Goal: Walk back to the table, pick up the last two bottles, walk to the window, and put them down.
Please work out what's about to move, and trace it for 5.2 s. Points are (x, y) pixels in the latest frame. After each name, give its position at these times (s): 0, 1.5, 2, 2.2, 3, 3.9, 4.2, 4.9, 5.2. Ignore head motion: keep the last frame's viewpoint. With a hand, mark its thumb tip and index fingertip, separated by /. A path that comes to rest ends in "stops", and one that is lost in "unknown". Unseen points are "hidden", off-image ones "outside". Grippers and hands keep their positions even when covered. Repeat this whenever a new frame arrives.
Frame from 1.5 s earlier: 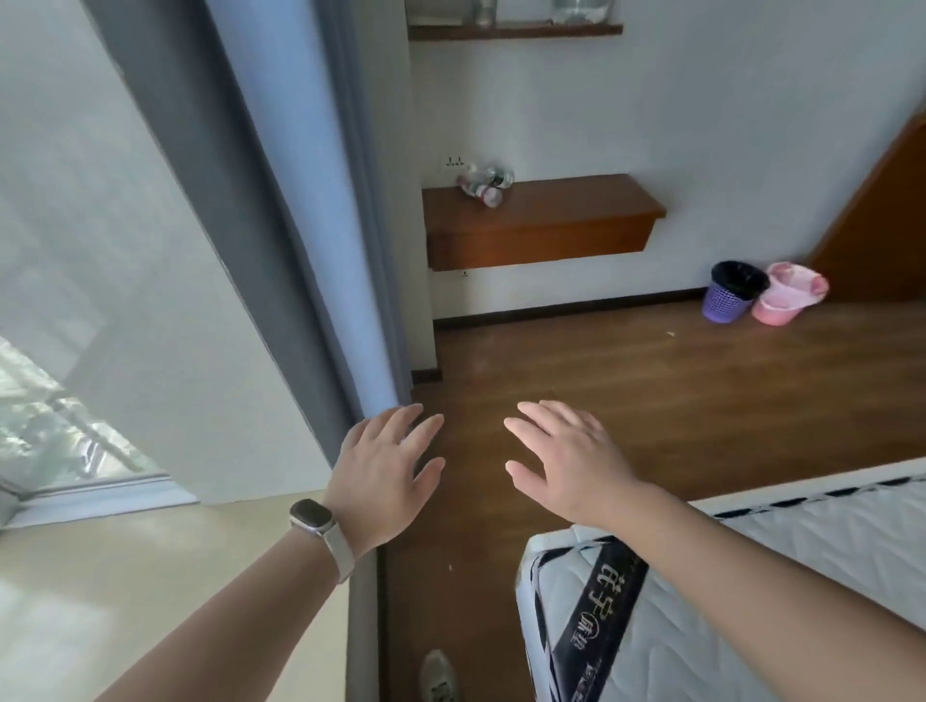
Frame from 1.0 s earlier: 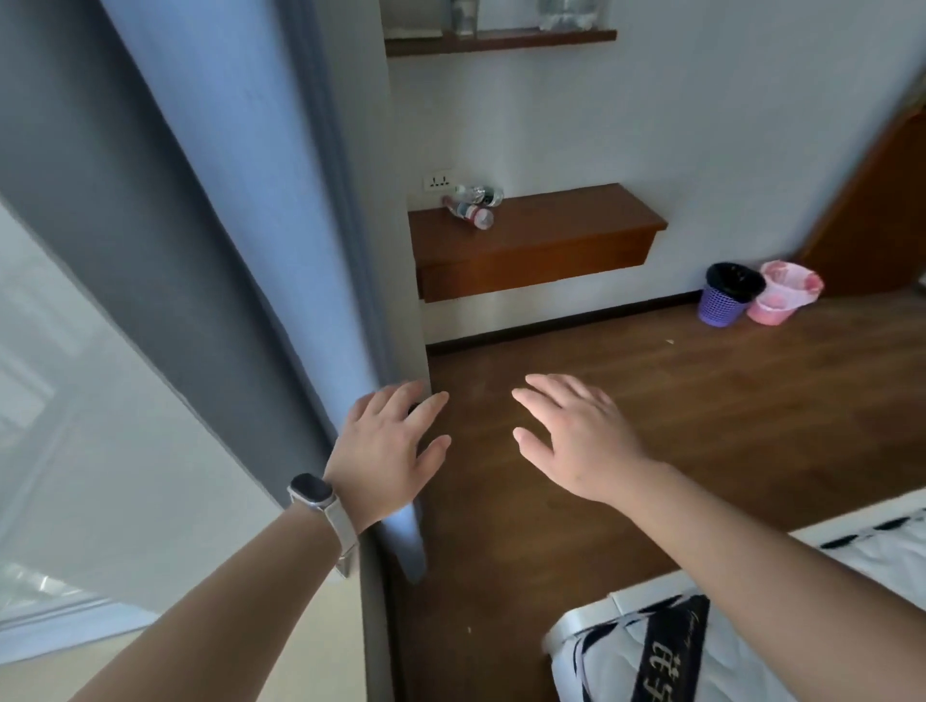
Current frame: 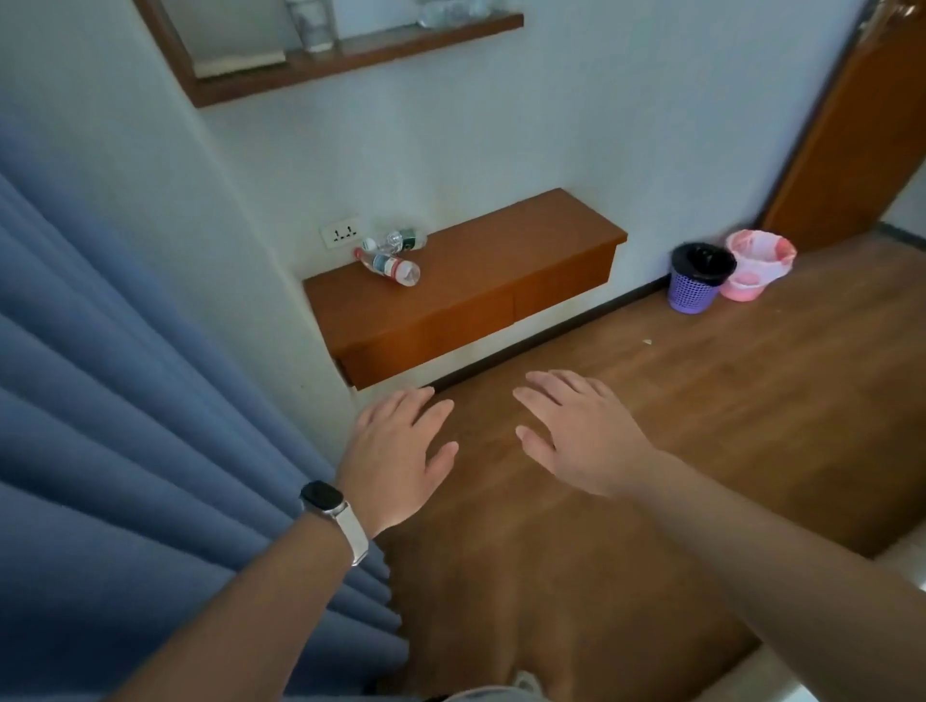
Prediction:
red-capped water bottle with red and white label: (391, 266) (391, 266) (391, 266) (391, 266) (393, 265) (387, 264) (391, 253) (378, 244) (373, 265)
left hand: (459, 440)/(449, 395) (395, 242)/(386, 232) (390, 228)/(376, 227) (396, 232)/(382, 233) (399, 248)/(392, 257) (396, 247)/(384, 257) (403, 238)/(386, 246) (399, 222)/(373, 232) (397, 241)/(374, 250)
right hand: (517, 425)/(514, 390) (430, 234)/(426, 220) (423, 203)/(414, 199) (420, 205)/(410, 203) (402, 224)/(389, 222) (401, 232)/(392, 219) (409, 224)/(404, 219) (411, 207)/(399, 208) (403, 228)/(387, 230)

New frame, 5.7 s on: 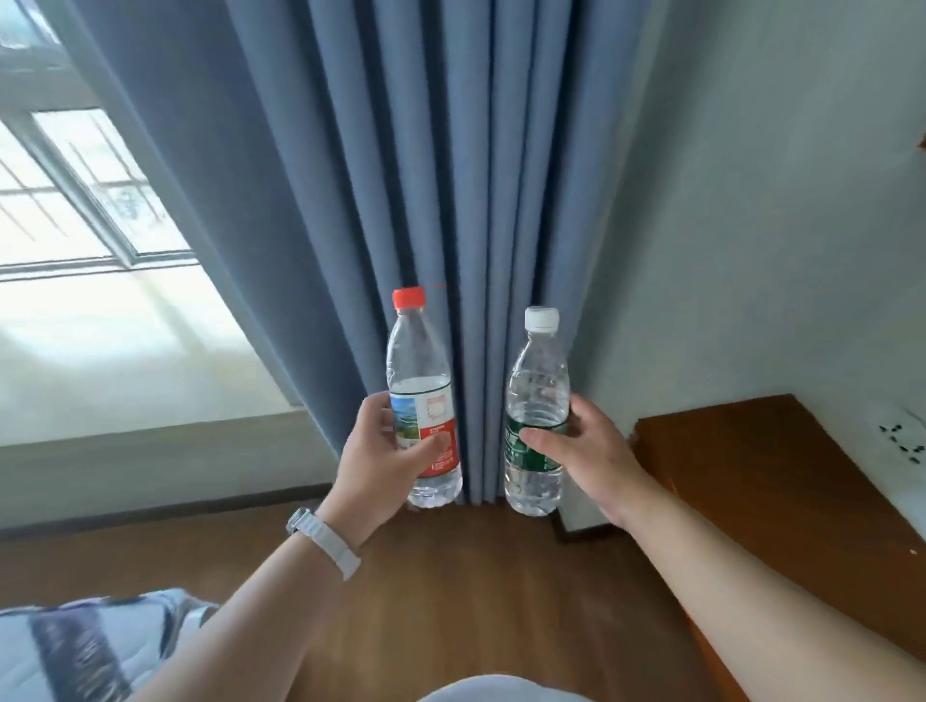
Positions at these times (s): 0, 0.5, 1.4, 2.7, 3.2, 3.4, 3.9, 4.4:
red-capped water bottle with red and white label: (424, 405) (89, 445) outside outside outside outside outside outside
white-capped water bottle with green label: (537, 417) (238, 409) (97, 306) outside outside outside outside outside
left hand: (445, 440)/(413, 406) (132, 462)/(89, 439) (10, 382)/outside outside outside outside outside outside
right hand: (521, 435)/(529, 404) (223, 425)/(239, 395) (94, 323)/(95, 303) outside outside outside outside outside

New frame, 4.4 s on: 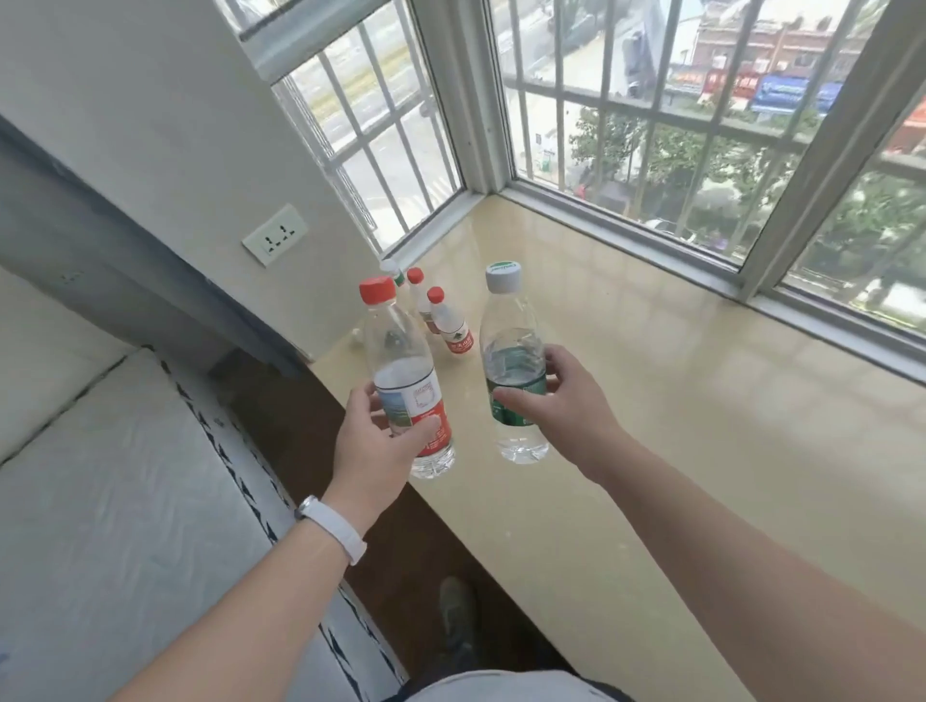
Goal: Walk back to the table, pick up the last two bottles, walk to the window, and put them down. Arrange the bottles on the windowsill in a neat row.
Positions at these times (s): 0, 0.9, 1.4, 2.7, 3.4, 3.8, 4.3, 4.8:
red-capped water bottle with red and white label: (408, 386) (391, 290) (450, 321) (484, 348) stops
white-capped water bottle with green label: (514, 369) (444, 322) (490, 360) (519, 367) stops
left hand: (433, 418)/(394, 380) (402, 327)/(404, 296) (457, 359)/(456, 328) (491, 371)/(492, 346) (407, 381)/(417, 369) (367, 374)/(375, 355) (361, 350)/(372, 333) (363, 336)/(359, 318)
right hand: (499, 393)/(515, 356) (433, 334)/(466, 326) (477, 370)/(503, 368) (502, 378)/(536, 368) (459, 418)/(479, 408) (409, 391)/(431, 385) (387, 358)/(403, 339) (390, 354)/(400, 339)

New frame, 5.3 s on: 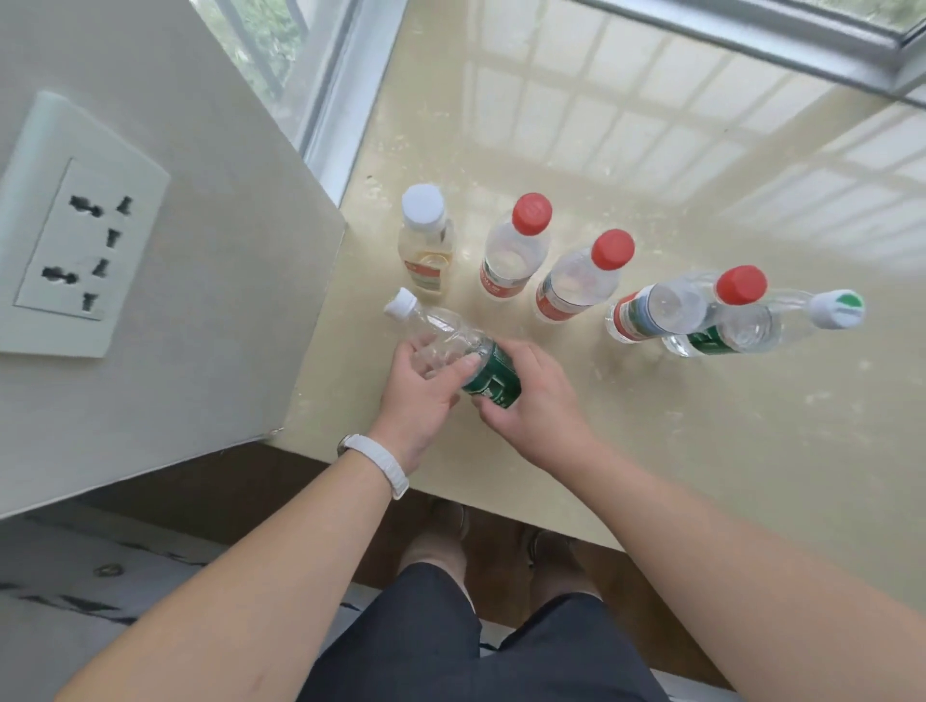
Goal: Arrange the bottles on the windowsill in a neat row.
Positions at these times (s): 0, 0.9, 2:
white-capped water bottle with green label: (470, 358) (791, 395) (858, 351)
left hand: (475, 361)/(443, 336) (818, 436)/(809, 367) (865, 384)/(889, 328)
right hand: (477, 397)/(490, 344) (818, 423)/(778, 409) (853, 358)/(828, 362)

